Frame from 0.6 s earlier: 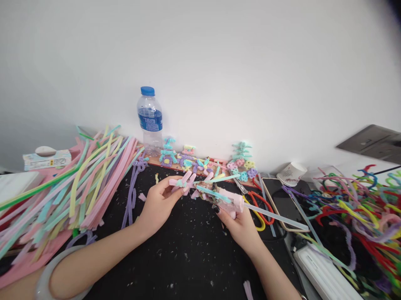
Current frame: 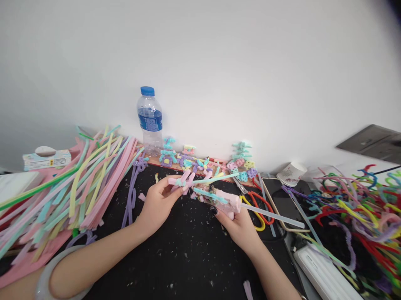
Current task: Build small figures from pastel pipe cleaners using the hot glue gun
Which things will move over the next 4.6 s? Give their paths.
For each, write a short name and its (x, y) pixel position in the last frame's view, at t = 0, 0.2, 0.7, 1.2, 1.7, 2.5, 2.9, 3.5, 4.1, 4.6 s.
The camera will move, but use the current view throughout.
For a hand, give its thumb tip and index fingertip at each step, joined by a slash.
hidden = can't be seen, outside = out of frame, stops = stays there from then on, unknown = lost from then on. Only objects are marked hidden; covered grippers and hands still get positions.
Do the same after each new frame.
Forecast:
pink hot glue gun: (222, 200) (219, 203) (230, 190) (229, 197) stops
pink, teal and yellow pipe cleaner figure: (194, 182) (191, 180) (179, 169) (203, 197) (200, 194) (200, 194) (200, 193) (194, 187) (199, 223) (204, 214)
left hand: (186, 186)/(186, 180) (185, 184)/(184, 180) (174, 170)/(172, 167) (191, 197)/(193, 190) (190, 195)/(191, 188) (192, 193)/(191, 187) (191, 191)/(190, 189) (184, 183)/(182, 180) (189, 217)/(181, 220) (188, 216)/(198, 224)
right hand: (215, 209)/(210, 194) (214, 211)/(209, 204) (232, 199)/(232, 190) (238, 198)/(235, 191) (223, 220)/(214, 220) (197, 228)/(187, 230) (200, 227)/(188, 226) (198, 222)/(197, 214) (219, 203)/(220, 200) (223, 202)/(221, 201)

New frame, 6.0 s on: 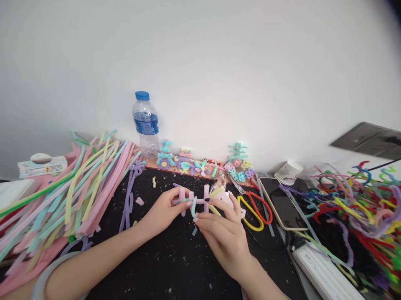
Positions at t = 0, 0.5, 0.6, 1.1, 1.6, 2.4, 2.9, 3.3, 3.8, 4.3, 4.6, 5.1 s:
pink hot glue gun: (224, 198) (224, 198) (224, 198) (224, 198) (224, 198) (224, 198) (224, 198) (221, 195) (243, 190) (217, 203) stops
pink, teal and yellow pipe cleaner figure: (197, 202) (197, 200) (197, 200) (196, 195) (196, 195) (198, 193) (197, 193) (186, 182) (185, 179) (191, 186) stops
left hand: (193, 202)/(192, 199) (190, 200)/(190, 199) (190, 200)/(190, 197) (187, 200)/(186, 196) (190, 199)/(188, 195) (193, 198)/(192, 194) (192, 196)/(191, 191) (184, 185)/(182, 182) (181, 183)/(178, 181) (187, 192)/(182, 193) (188, 193)/(184, 192) (187, 191)/(183, 190)
right hand: (205, 223)/(197, 226) (204, 226)/(195, 229) (207, 224)/(196, 228) (210, 225)/(198, 228) (209, 226)/(197, 228) (210, 224)/(196, 227) (205, 227)/(194, 217) (225, 202)/(228, 184) (234, 196)/(231, 194) (214, 211)/(214, 219) (214, 211)/(214, 218) (214, 212)/(220, 224)

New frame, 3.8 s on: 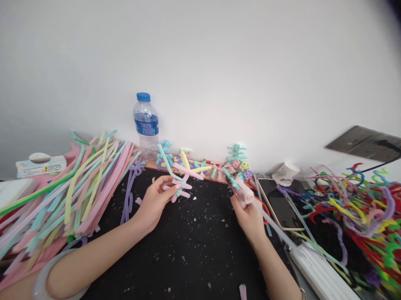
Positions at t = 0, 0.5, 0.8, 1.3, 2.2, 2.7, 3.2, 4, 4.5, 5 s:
pink hot glue gun: (242, 191) (216, 203) (217, 202) (217, 203) (216, 204) (218, 203) (216, 203) (216, 203) (217, 203) (240, 191)
pink, teal and yellow pipe cleaner figure: (184, 179) (191, 186) (192, 186) (191, 186) (189, 184) (192, 186) (190, 185) (190, 185) (187, 183) (185, 181)
left hand: (181, 183)/(177, 181) (187, 193)/(182, 193) (188, 194)/(184, 192) (186, 191)/(182, 190) (185, 189)/(182, 189) (187, 193)/(183, 193) (187, 190)/(182, 190) (185, 190)/(182, 191) (184, 187)/(180, 188) (182, 185)/(179, 185)
right hand: (232, 196)/(230, 194) (213, 211)/(213, 219) (213, 211)/(213, 218) (213, 212)/(218, 224) (212, 212)/(214, 220) (213, 211)/(220, 223) (212, 211)/(215, 222) (212, 212)/(213, 220) (212, 212)/(212, 218) (239, 196)/(225, 199)

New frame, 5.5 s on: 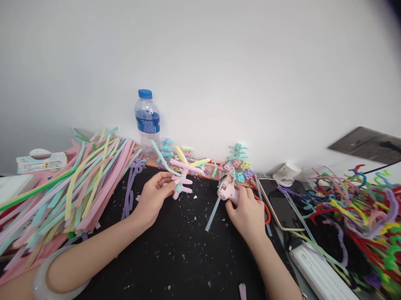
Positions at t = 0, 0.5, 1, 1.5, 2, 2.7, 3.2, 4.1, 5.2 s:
pink, teal and yellow pipe cleaner figure: (183, 176) (199, 200) (194, 187) (195, 189) (196, 193) (199, 198) (200, 204) (202, 223) (194, 230)
left hand: (181, 179)/(176, 177) (190, 203)/(194, 201) (189, 190)/(185, 187) (188, 190)/(185, 188) (189, 192)/(186, 190) (192, 197)/(189, 195) (193, 204)/(192, 199) (196, 225)/(193, 213) (189, 224)/(199, 211)
right hand: (232, 200)/(235, 189) (197, 223)/(205, 193) (199, 220)/(192, 220) (205, 211)/(202, 218) (210, 205)/(211, 213) (204, 208)/(206, 213) (206, 205)/(208, 213) (210, 205)/(206, 213) (205, 214)/(202, 221)

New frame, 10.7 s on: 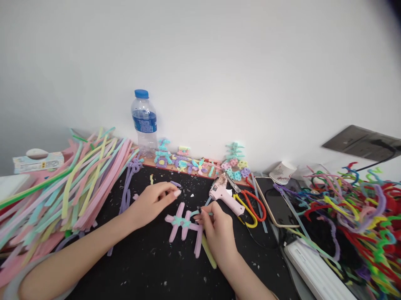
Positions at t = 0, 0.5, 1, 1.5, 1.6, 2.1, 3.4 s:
pink, teal and yellow pipe cleaner figure: (190, 224) (191, 223) (192, 221) (194, 216) (192, 218) (191, 214) (190, 206)
left hand: (179, 191)/(178, 195) (185, 219)/(184, 213) (188, 224)/(188, 217) (180, 212)/(184, 218) (183, 220)/(187, 228) (177, 217)/(180, 217) (173, 206)/(184, 208)
right hand: (203, 209)/(201, 215) (206, 207)/(204, 214) (210, 205)/(209, 212) (219, 218)/(217, 222) (222, 225)/(220, 227) (217, 232)/(217, 234) (200, 236)/(196, 238)

